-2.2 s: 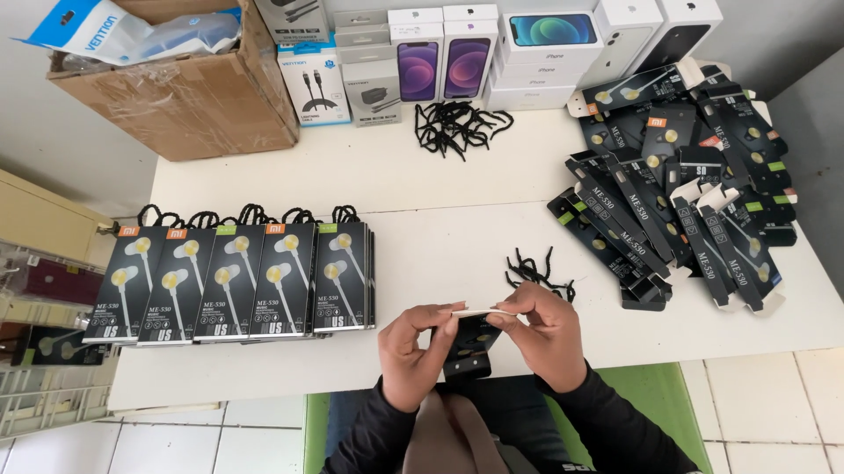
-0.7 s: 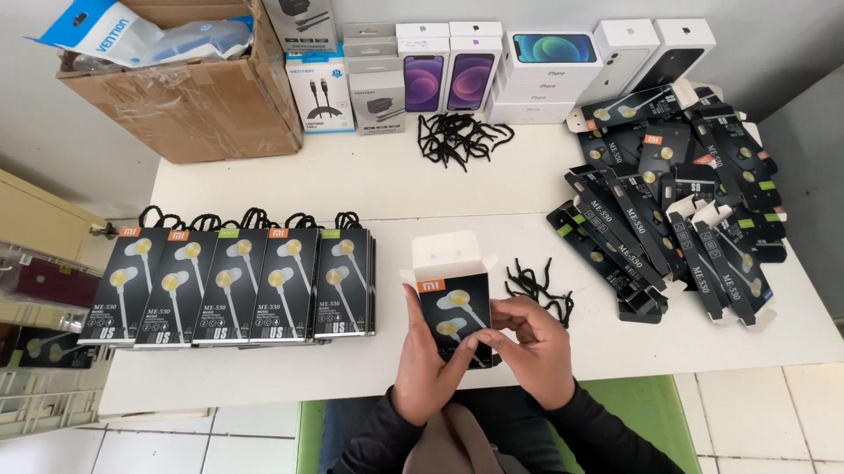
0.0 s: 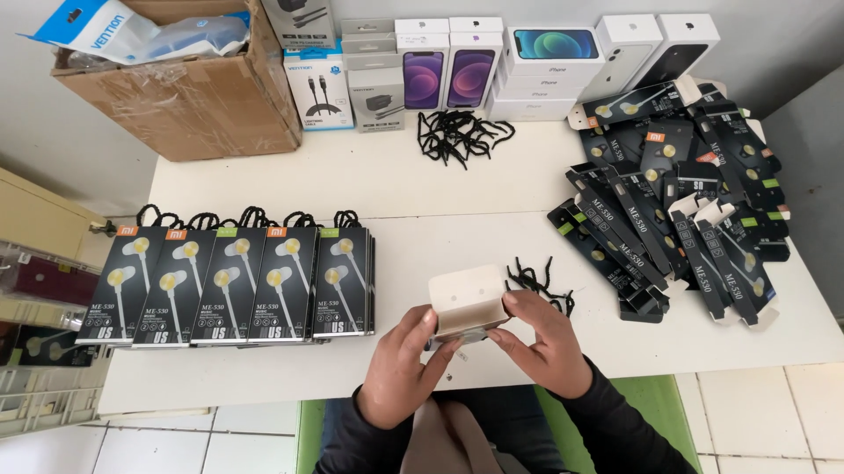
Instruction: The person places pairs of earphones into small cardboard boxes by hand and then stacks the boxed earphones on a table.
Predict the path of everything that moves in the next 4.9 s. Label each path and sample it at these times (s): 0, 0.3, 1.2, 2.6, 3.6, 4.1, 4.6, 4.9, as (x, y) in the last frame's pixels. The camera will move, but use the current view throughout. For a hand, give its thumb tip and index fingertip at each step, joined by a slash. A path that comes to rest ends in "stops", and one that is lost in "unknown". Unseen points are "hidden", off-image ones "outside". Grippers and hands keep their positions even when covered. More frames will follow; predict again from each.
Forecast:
black ME-530 earphone box: (467, 323) (466, 340) (457, 360) (463, 307) (450, 376) (445, 364) (448, 375) (450, 383)
left hand: (453, 340)/(435, 311) (463, 357)/(449, 329) (464, 368)/(443, 343) (437, 326)/(391, 281) (457, 360)/(443, 337) (442, 341)/(416, 328) (452, 349)/(440, 331) (456, 346)/(430, 346)
right hand: (496, 332)/(507, 295) (486, 348)/(488, 332) (473, 353)/(466, 338) (479, 322)/(484, 292) (476, 352)/(465, 334) (475, 340)/(470, 311) (473, 349)/(464, 325) (472, 349)/(470, 333)

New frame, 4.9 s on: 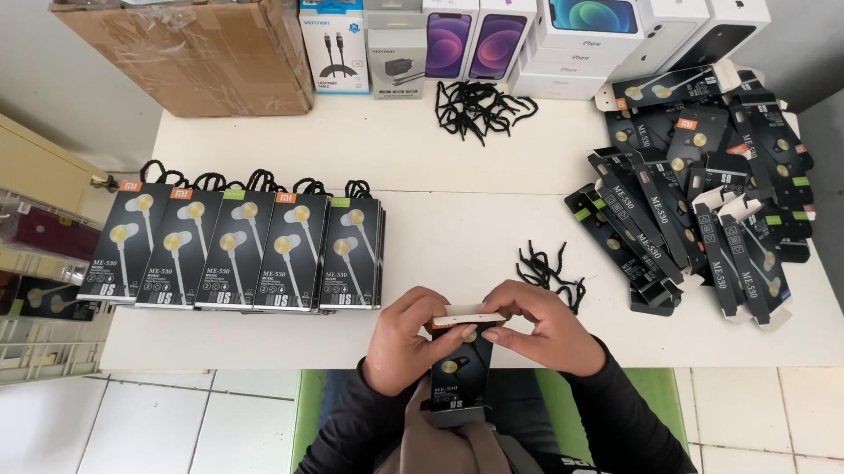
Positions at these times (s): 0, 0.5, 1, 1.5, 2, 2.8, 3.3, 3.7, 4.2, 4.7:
black ME-530 earphone box: (460, 365) (459, 364) (460, 369) (462, 345) (467, 308) (438, 267) (518, 273) (483, 304) (486, 310) (479, 315)
left hand: (469, 328)/(442, 326) (470, 325)/(440, 323) (476, 334)/(462, 327) (464, 317)/(430, 294) (498, 352)/(463, 282) (426, 286)/(427, 254) (489, 312)/(471, 286) (477, 317)/(453, 282) (478, 323)/(471, 299) (481, 323)/(453, 303)
right hand: (486, 332)/(484, 316) (482, 331)/(492, 328) (487, 347)/(495, 341) (487, 320)/(497, 269) (480, 340)/(491, 306) (502, 314)/(502, 276) (527, 301)/(569, 265) (550, 295)/(533, 262) (522, 299)/(522, 283) (513, 309)/(515, 302)

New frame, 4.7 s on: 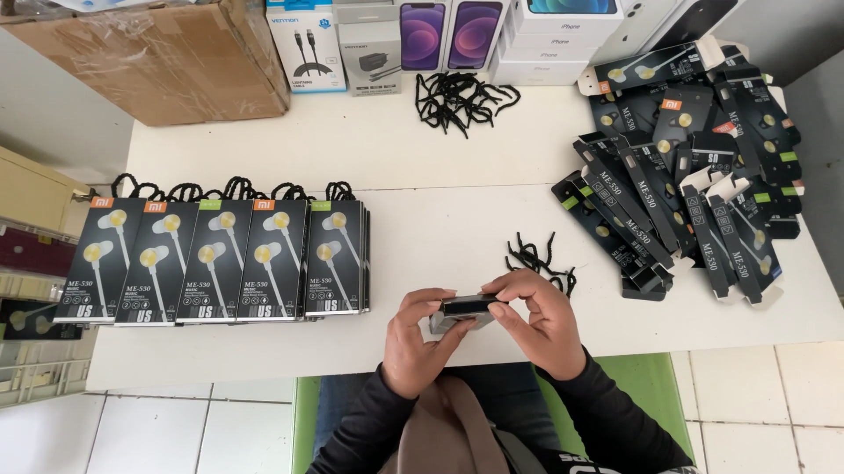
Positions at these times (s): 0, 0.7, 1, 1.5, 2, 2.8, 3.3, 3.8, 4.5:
black ME-530 earphone box: (464, 315) (461, 322) (461, 333) (450, 276) (458, 283) (467, 299) (449, 317) (456, 348) (475, 326)
short black handle cord: hidden hidden hidden hidden hidden (520, 258) (511, 276) (492, 339) (500, 333)
left hand: (467, 322)/(436, 305) (456, 322)/(445, 304) (451, 329)/(448, 316) (455, 334)/(451, 344) (467, 332)/(464, 330) (443, 252)/(448, 247) (430, 289)/(435, 286) (437, 312)/(433, 298) (476, 334)/(478, 332)
right hand: (497, 307)/(500, 300) (490, 321)/(484, 302) (487, 322)/(482, 313) (460, 333)/(460, 332) (480, 324)/(482, 320) (518, 273)/(509, 257) (520, 275)/(514, 266) (484, 331)/(470, 318) (500, 312)/(500, 301)

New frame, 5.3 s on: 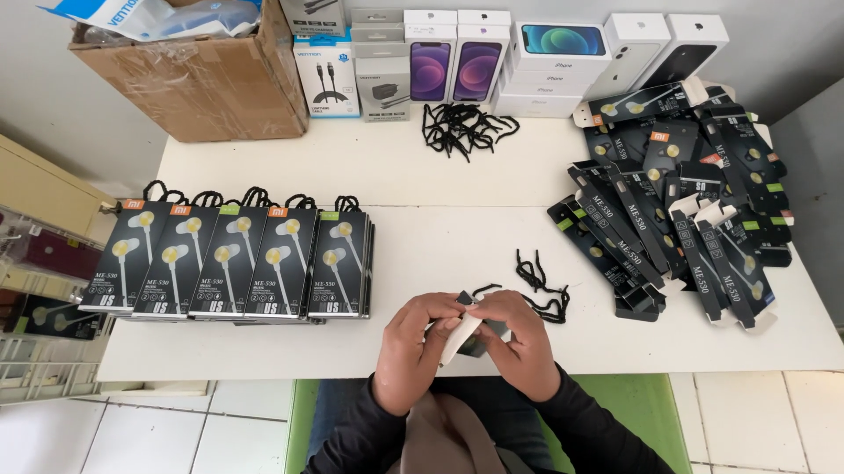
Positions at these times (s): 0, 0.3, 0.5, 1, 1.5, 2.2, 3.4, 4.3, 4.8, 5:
black ME-530 earphone box: (463, 333) (463, 331) (459, 322) (435, 310) (470, 336) (471, 321) (452, 303) (451, 321) (446, 309) (449, 309)
short black handle cord: hidden hidden hidden (455, 309) (475, 310) (483, 312) (453, 295) (472, 297) (461, 273) (461, 269)
left hand: (449, 318)/(456, 315) (439, 317)/(455, 304) (469, 350)/(446, 319) (430, 306)/(420, 311) (441, 312)/(445, 320) (437, 326)/(455, 311) (424, 314)/(435, 308) (474, 350)/(447, 293) (477, 333)/(431, 294) (478, 324)/(434, 282)
right hand: (478, 323)/(470, 311) (480, 319)/(472, 305) (487, 314)/(480, 299) (471, 330)/(475, 318) (481, 322)/(506, 306) (478, 322)/(504, 319) (465, 321)/(484, 290) (482, 311)/(493, 282) (492, 311)/(496, 288) (476, 322)/(475, 300)

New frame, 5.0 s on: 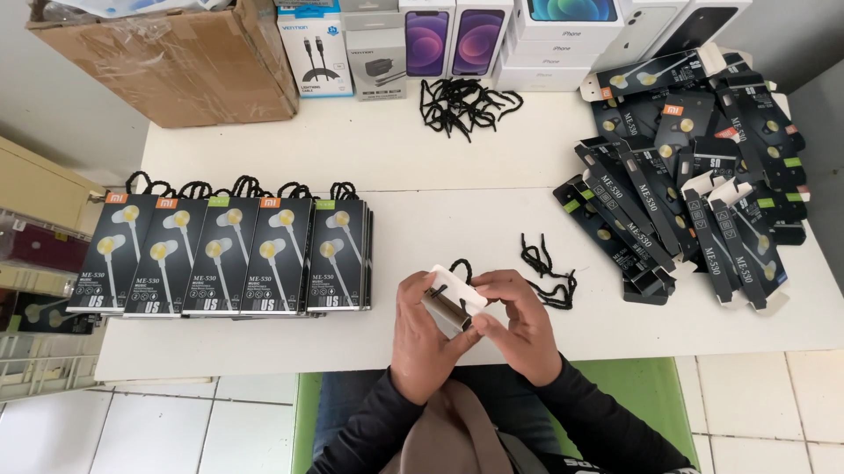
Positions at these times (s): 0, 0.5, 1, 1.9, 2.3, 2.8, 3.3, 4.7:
short black handle cord: (463, 262) (458, 265) (450, 268) (453, 265) (454, 268) (450, 271) hidden (444, 229)
left hand: (482, 318)/(435, 277) (478, 321)/(444, 276) (461, 318)/(446, 293) (443, 310)/(432, 301) (442, 311)/(418, 300) (428, 309)/(428, 297) (431, 307)/(429, 304) (439, 237)/(441, 204)
right hand: (480, 317)/(479, 295) (478, 299)/(484, 289) (477, 295)/(483, 286) (479, 303)/(480, 294) (483, 307)/(483, 295) (475, 302)/(476, 294) (470, 301)/(471, 290) (460, 288)/(471, 255)

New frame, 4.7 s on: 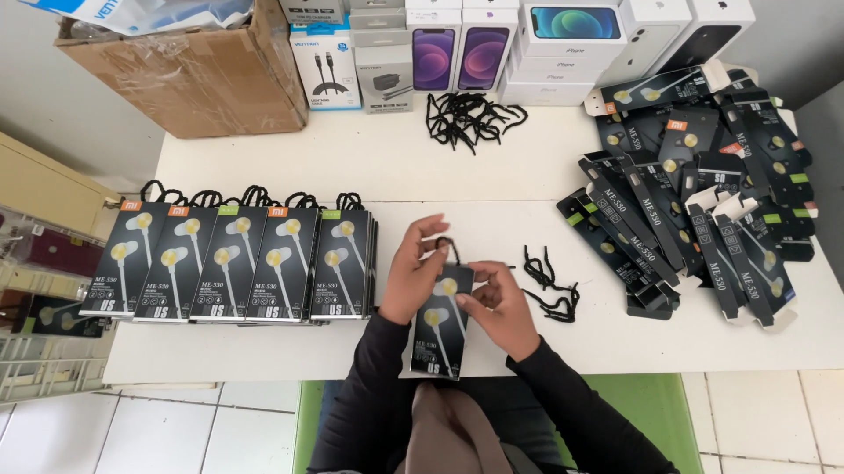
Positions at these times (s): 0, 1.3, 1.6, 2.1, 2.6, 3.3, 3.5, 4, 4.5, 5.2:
black ME-530 earphone box: (442, 321) (454, 301) (455, 308) (447, 341) (453, 308) (448, 309) (442, 312) (428, 305) (425, 308) (328, 260)
short black handle cord: (446, 241) (459, 215) (453, 222) (417, 277) (460, 236) (453, 245) (451, 243) (442, 240) (437, 245) (326, 194)
left hand: (441, 248)/(443, 217) (433, 312)/(443, 274) (425, 302)/(414, 262) (400, 279)/(399, 247) (471, 354)/(442, 288) (458, 353)/(436, 293) (437, 343)/(416, 295) (445, 349)/(429, 295) (442, 351)/(442, 313) (355, 302)/(346, 265)
right hand: (461, 299)/(473, 267) (473, 277)/(479, 248) (468, 295)/(476, 259) (453, 334)/(456, 299) (447, 304)/(474, 249) (449, 259)/(452, 264) (453, 267)/(454, 246) (434, 305)/(450, 257) (444, 258)/(444, 262) (347, 212)/(343, 211)

